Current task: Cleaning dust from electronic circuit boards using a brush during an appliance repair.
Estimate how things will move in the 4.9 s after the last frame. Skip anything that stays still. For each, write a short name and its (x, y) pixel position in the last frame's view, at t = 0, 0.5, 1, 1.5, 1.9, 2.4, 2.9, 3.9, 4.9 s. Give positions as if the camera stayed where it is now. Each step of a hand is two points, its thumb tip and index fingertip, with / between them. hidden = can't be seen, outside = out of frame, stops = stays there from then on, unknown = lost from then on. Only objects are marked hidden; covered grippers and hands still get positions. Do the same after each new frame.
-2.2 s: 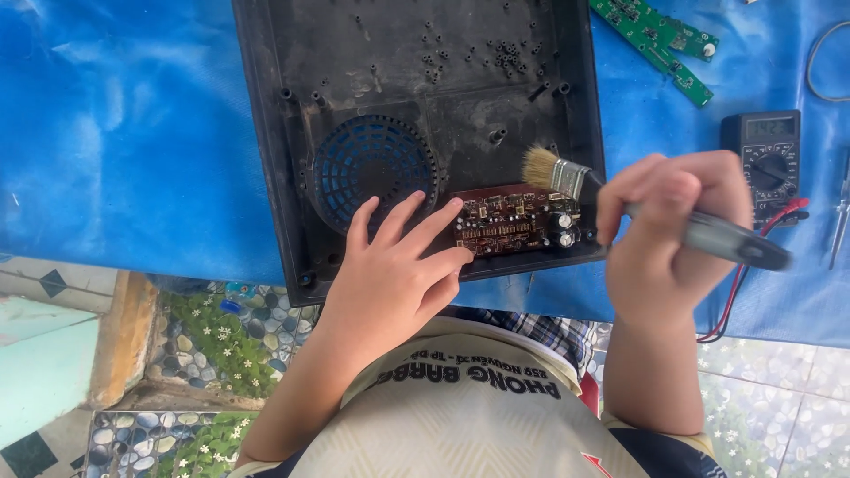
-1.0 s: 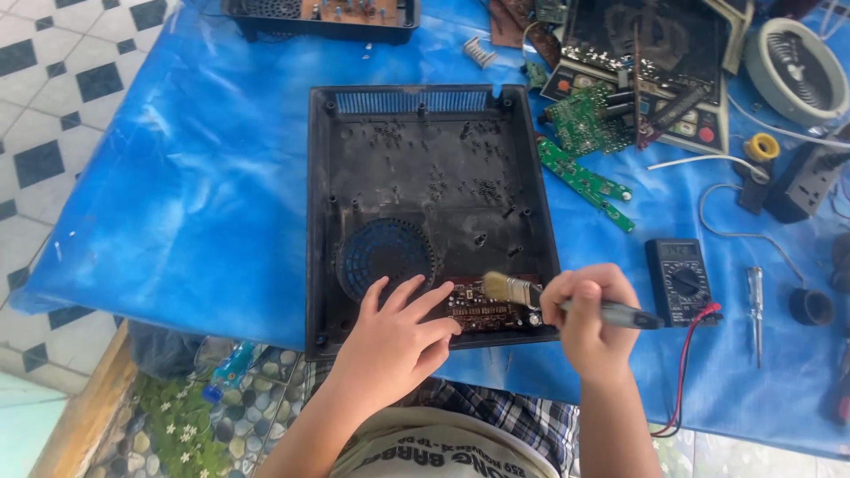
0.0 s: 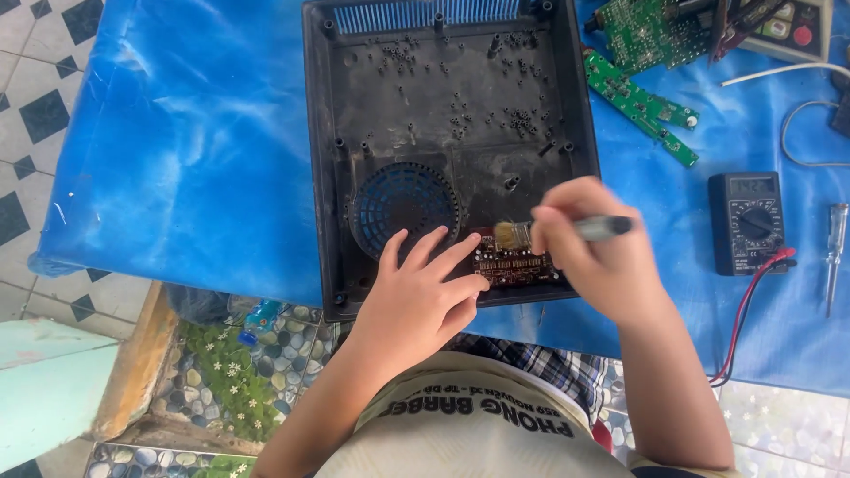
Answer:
paintbrush with gray handle: (564, 231) (624, 233) (623, 239) (591, 239) (632, 236) (590, 243) (598, 276) (563, 267) (579, 291)
right hand: (560, 196)/(554, 213) (604, 202)/(599, 217) (605, 207)/(599, 226) (596, 213)/(588, 222) (632, 198)/(618, 214) (582, 213)/(577, 234) (594, 261)/(575, 286) (570, 244)/(552, 272) (574, 264)/(555, 290)

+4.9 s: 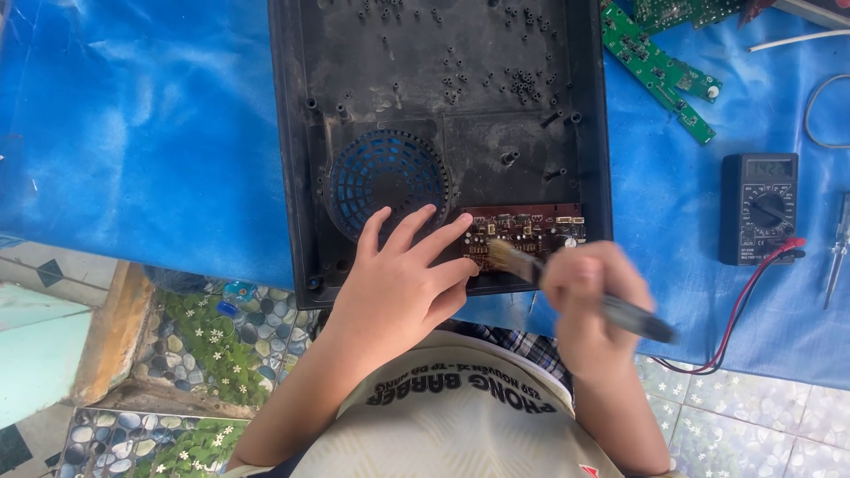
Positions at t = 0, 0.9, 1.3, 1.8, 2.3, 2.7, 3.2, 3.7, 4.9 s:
paintbrush with gray handle: (580, 292) (628, 270) (646, 278) (591, 257) (627, 264) (575, 259) (614, 280) (566, 272) (569, 285)
right hand: (578, 263)/(553, 288) (618, 230)/(595, 257) (666, 244)/(608, 273) (577, 222)/(558, 261) (659, 227)/(596, 243) (572, 238)/(567, 256) (615, 241)/(583, 266) (568, 237)/(541, 267) (579, 256)/(573, 249)

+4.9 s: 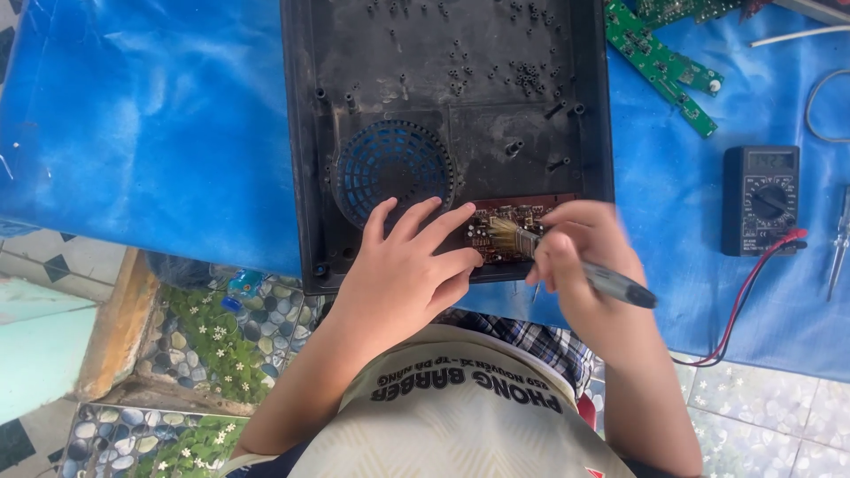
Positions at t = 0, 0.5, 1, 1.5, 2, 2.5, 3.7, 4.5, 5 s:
paintbrush with gray handle: (571, 266) (615, 267) (575, 249) (565, 254) (580, 256) (556, 255) (565, 258) (710, 320) (741, 308)
right hand: (581, 235)/(575, 231) (601, 229)/(577, 241) (556, 206)/(549, 225) (547, 214)/(544, 224) (551, 220)/(544, 234) (549, 226)/(535, 238) (537, 235)/(532, 243) (701, 274)/(672, 290) (775, 288)/(724, 296)

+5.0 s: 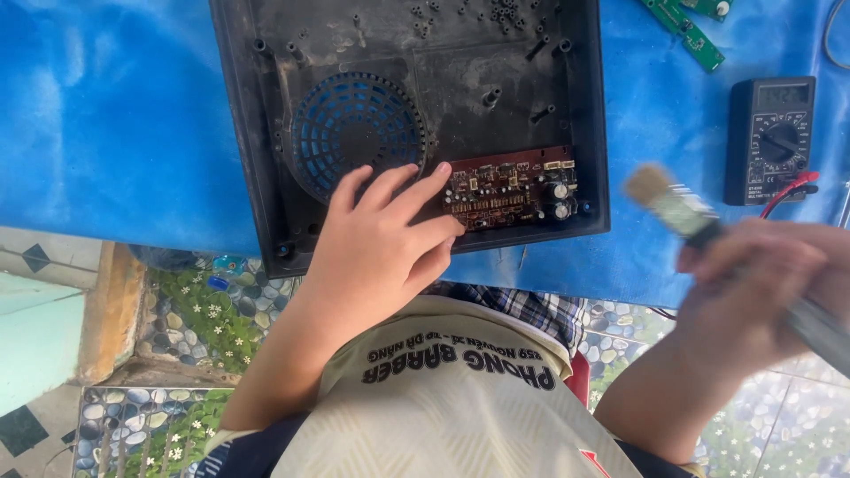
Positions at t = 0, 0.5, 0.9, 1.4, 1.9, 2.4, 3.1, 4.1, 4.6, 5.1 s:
paintbrush with gray handle: (750, 270) (754, 340) (752, 344) (719, 359) (667, 405) (614, 421) (586, 417) (670, 357) (557, 417) (661, 328)
brown circuit board with green underside: (511, 190) (515, 191) (542, 174) (545, 247) (520, 232) (518, 260) (509, 243) (503, 266) (502, 251) (495, 259)
left hand: (447, 235)/(453, 236) (493, 194)/(490, 166) (504, 189)/(497, 161) (532, 281)/(578, 279) (515, 273)/(547, 251) (493, 292)/(522, 275) (489, 267)/(512, 257) (481, 280)/(503, 280) (504, 293)/(525, 260) (482, 284)/(518, 242)
right hand: (792, 247)/(730, 256) (804, 333)/(763, 318) (821, 353)/(779, 339) (721, 428)/(723, 401) outside/(617, 466) outside/(564, 465) outside/(552, 456) (687, 475)/(589, 422) outside/(523, 473) (601, 395)/(557, 400)

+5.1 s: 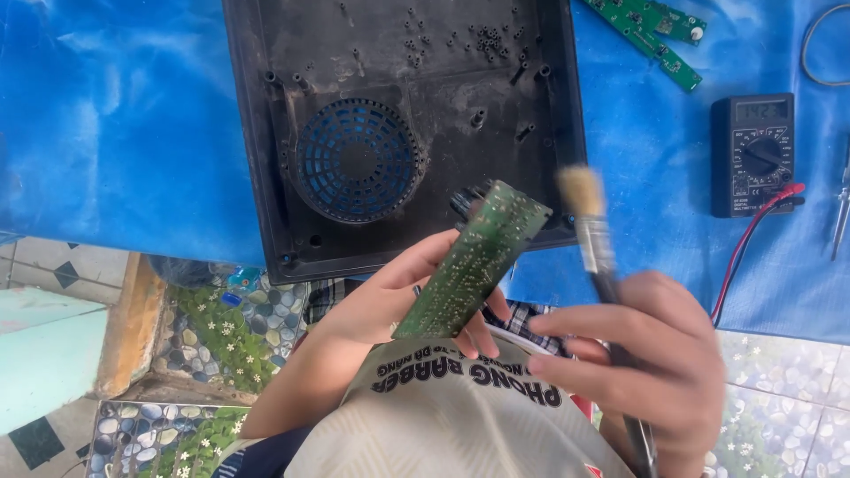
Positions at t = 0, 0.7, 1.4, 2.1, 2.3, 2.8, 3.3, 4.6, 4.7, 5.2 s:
paintbrush with gray handle: (614, 319) (557, 349) (563, 370) (732, 285) (710, 279) (686, 275) (683, 276) (781, 323) (796, 254) outside
brown circuit board with green underside: (473, 263) (473, 262) (460, 242) (474, 195) (485, 191) (491, 194) (493, 203) (498, 208) stops
left hand: (457, 284)/(495, 248) (466, 282)/(493, 243) (456, 273)/(488, 233) (444, 205)/(446, 182) (461, 196)/(461, 186) (466, 195)/(471, 183) (472, 201)/(473, 188) (433, 227)/(404, 183) (435, 224)/(407, 180) (432, 217)/(408, 175)
right hand: (558, 381)/(521, 389) (535, 404)/(535, 415) (573, 425)/(534, 443) (758, 289)/(758, 308) (723, 278)/(725, 291) (704, 279)/(704, 293) (699, 277)/(701, 291) outside/(760, 309) (811, 187)/(741, 219) outside

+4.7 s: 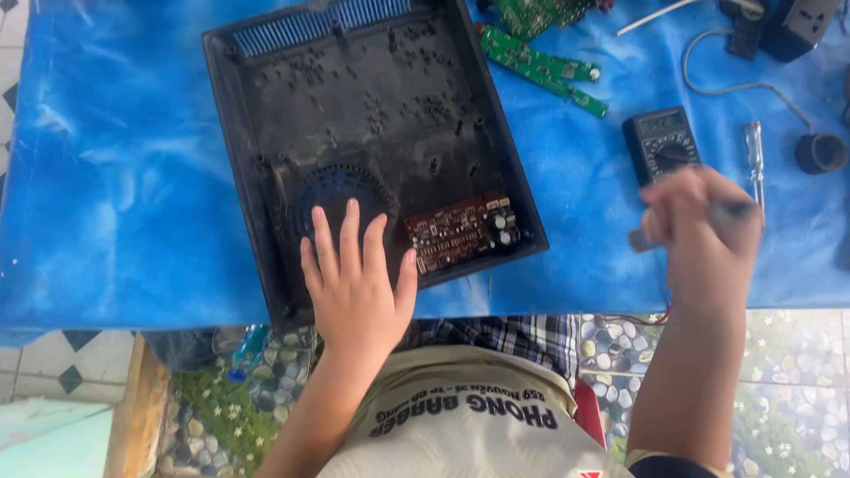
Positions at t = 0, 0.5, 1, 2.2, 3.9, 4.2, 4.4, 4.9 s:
paintbrush with gray handle: (693, 223) (549, 45) outside outside (506, 278) (654, 259) (547, 268) (465, 305)
narrow display circuit board: hidden outside hidden hidden (423, 241) (424, 236) (439, 224) (438, 216)
left hand: (411, 252)/(382, 221) (408, 246)/(383, 217) (408, 249)/(386, 221) (408, 249)/(390, 221) (276, 295)/(310, 242) (287, 277)/(349, 225) (309, 244)/(372, 191) (271, 261)/(328, 223)
right hand: (684, 171)/(649, 205) (524, 24)/outside outside outside (470, 281)/(440, 269) (666, 315)/(660, 242) (633, 324)/(570, 276) (519, 396)/(430, 362)

